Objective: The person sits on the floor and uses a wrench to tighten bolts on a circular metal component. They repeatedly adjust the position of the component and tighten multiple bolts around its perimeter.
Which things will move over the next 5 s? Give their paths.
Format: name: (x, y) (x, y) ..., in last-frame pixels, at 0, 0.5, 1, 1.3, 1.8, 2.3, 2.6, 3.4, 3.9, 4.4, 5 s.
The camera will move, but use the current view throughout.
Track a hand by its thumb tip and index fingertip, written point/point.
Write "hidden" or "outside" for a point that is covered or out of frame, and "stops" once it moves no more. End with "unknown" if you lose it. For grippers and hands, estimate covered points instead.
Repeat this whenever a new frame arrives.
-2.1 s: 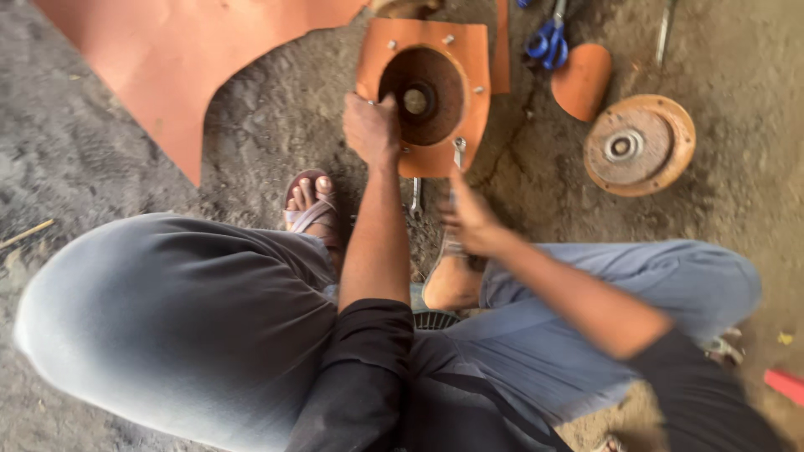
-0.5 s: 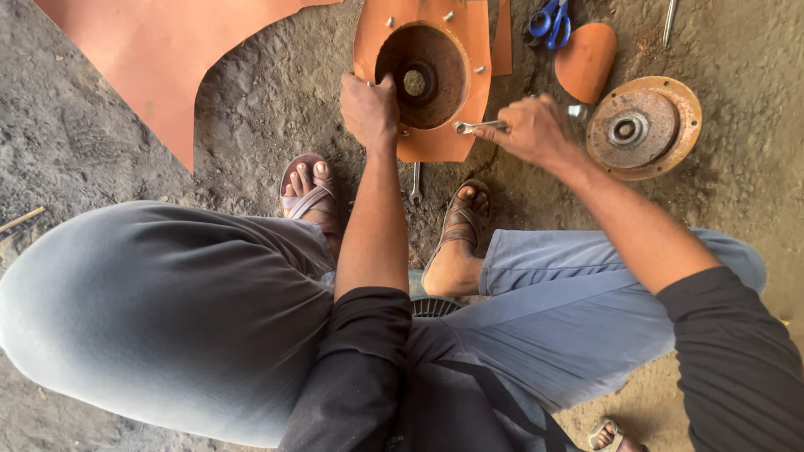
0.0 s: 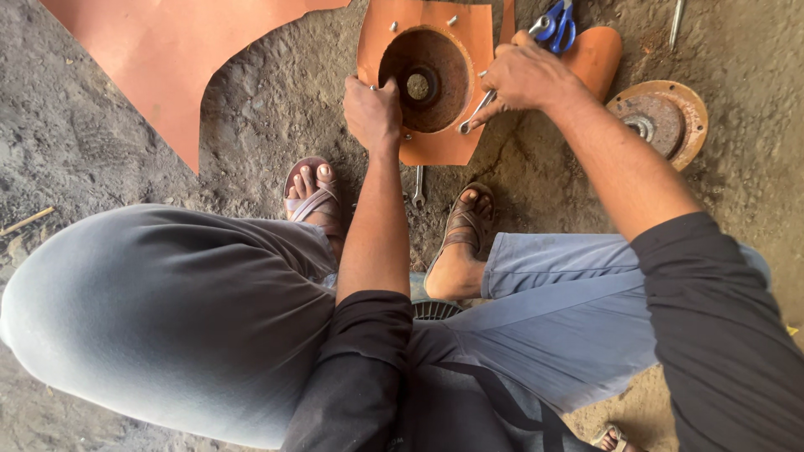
long silver ring spanner: (505, 77) (493, 67) (511, 90) (474, 184) (513, 112) (510, 74) (483, 58) (519, 107) (432, 157) (545, 97) (508, 85)
right hand: (479, 126)/(500, 102) (473, 111)/(484, 84) (478, 130)/(505, 103) (466, 144)/(465, 172) (489, 104)/(507, 134) (466, 134)/(477, 108) (464, 135)/(468, 109) (470, 138)/(487, 126) (453, 123)/(434, 141) (480, 122)/(487, 117) (465, 133)/(472, 120)

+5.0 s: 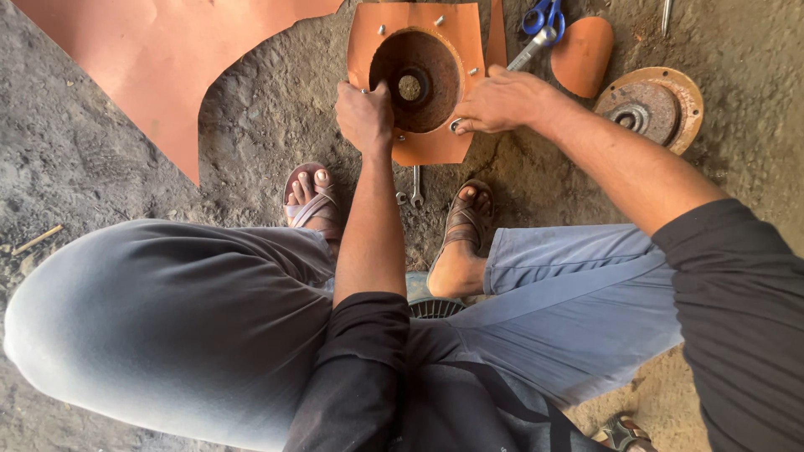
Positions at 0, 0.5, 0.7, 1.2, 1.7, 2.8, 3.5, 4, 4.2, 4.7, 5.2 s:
long silver ring spanner: (500, 80) (435, 164) (504, 127) (491, 69) (489, 71) (506, 76) (508, 119) (514, 136) (516, 99) (478, 70) (509, 133)
right hand: (459, 130)/(467, 117) (444, 118)/(437, 132) (465, 111)/(471, 115) (458, 137)/(454, 125) (458, 134)/(465, 120) (462, 134)/(452, 128) (464, 129)/(463, 118) (468, 132)/(472, 115) (472, 131)/(463, 119) (465, 113)/(454, 117) (456, 136)/(480, 138)

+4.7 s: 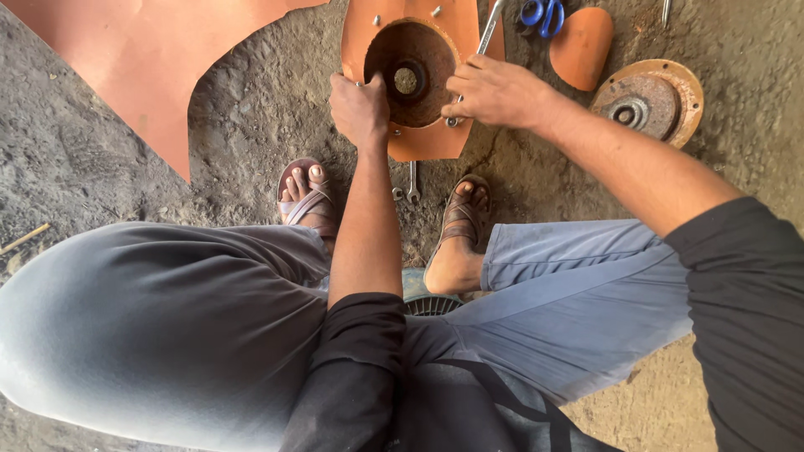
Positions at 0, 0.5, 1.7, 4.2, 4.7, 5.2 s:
long silver ring spanner: (476, 60) (507, 126) (488, 57) hidden hidden hidden
left hand: (375, 74)/(353, 86) (376, 76)/(353, 86) (376, 74)/(350, 81) (447, 182)/(440, 176) (433, 126)/(427, 114) (439, 121)/(436, 118)
right hand: (463, 105)/(451, 109) (453, 129)/(477, 131) (461, 119)/(451, 114) unknown

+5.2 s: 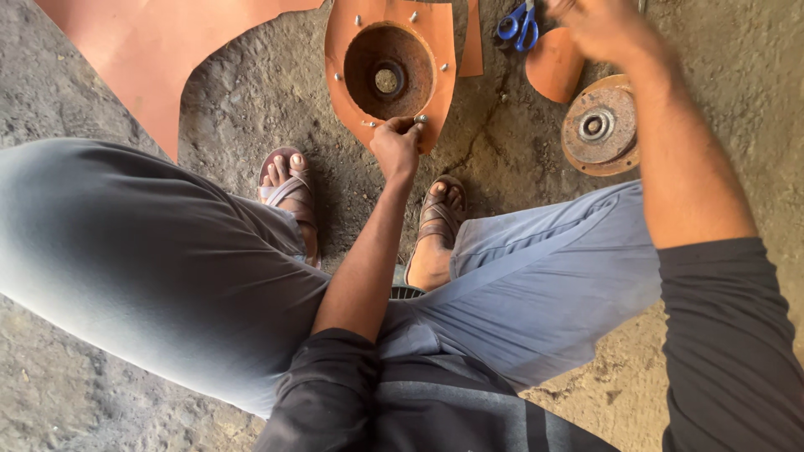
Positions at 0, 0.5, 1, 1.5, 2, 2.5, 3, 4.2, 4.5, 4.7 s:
long silver ring spanner: hidden (513, 89) (507, 87) (447, 156) (419, 158) (413, 156) (410, 157) (422, 86) (422, 156) (422, 156)
small silver wrench: hidden hidden hidden hidden hidden hidden (418, 160) (414, 180) (417, 167) (408, 179)
left hand: (418, 122)/(416, 120) (416, 122)/(413, 121) (420, 124)/(421, 122) (420, 122)/(418, 120) (421, 120)/(420, 118) (420, 124)/(419, 124) (418, 131)/(436, 149) (425, 198)/(409, 199) (431, 190)/(419, 186) (445, 157)/(424, 150)

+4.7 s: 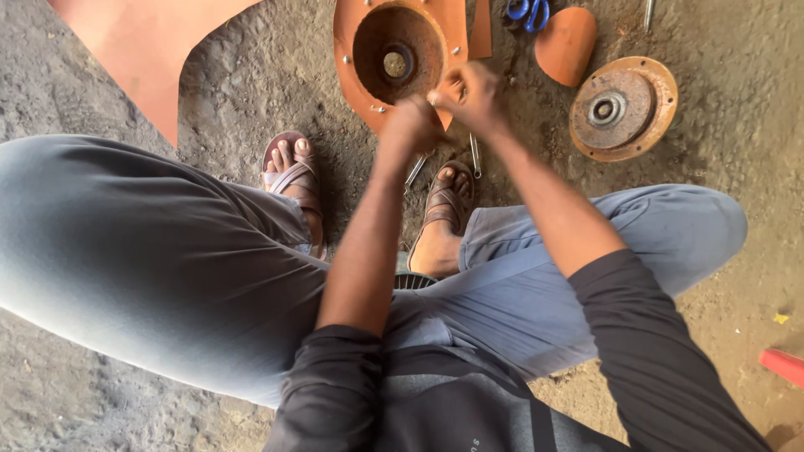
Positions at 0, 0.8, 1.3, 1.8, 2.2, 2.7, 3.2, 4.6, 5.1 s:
left hand: (453, 143)/(431, 136) (417, 97)/(428, 83) (416, 88)/(421, 75) (409, 69)/(418, 67) (382, 56)/(399, 82) (397, 59)/(411, 90) (401, 57)/(416, 90) (389, 57)/(407, 81) (394, 53)/(410, 90)
right hand: (434, 87)/(447, 75) (430, 108)/(441, 86) (427, 105)/(428, 91) (435, 90)/(438, 84) (422, 106)/(445, 101) (431, 106)/(432, 75) (439, 105)/(433, 83) (416, 48)/(418, 24) outside

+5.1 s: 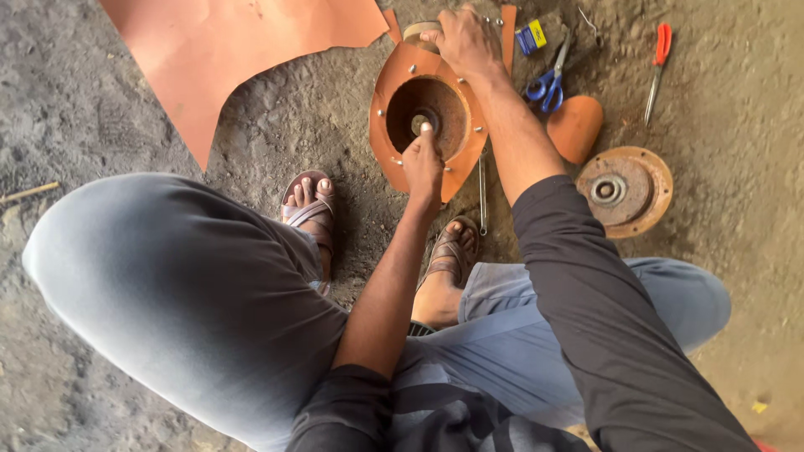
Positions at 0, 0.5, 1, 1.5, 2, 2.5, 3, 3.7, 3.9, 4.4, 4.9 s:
left hand: (424, 118)/(434, 151) (435, 127)/(443, 152) (434, 138)/(484, 157) (439, 154)/(463, 177) (455, 157)/(451, 166) (453, 153)/(452, 166) (453, 152)/(460, 172) (454, 169)/(447, 157) (454, 168)/(453, 155) stops
right hand: (404, 22)/(435, 13) (493, 67)/(513, 77) (468, 186)/(463, 170) (470, 166)/(467, 156) (459, 166)/(453, 156) (459, 166)/(456, 155) (460, 167)/(456, 155) (457, 165)/(459, 156) (458, 167)/(459, 156) (460, 168)/(460, 158) (460, 166)/(467, 162)

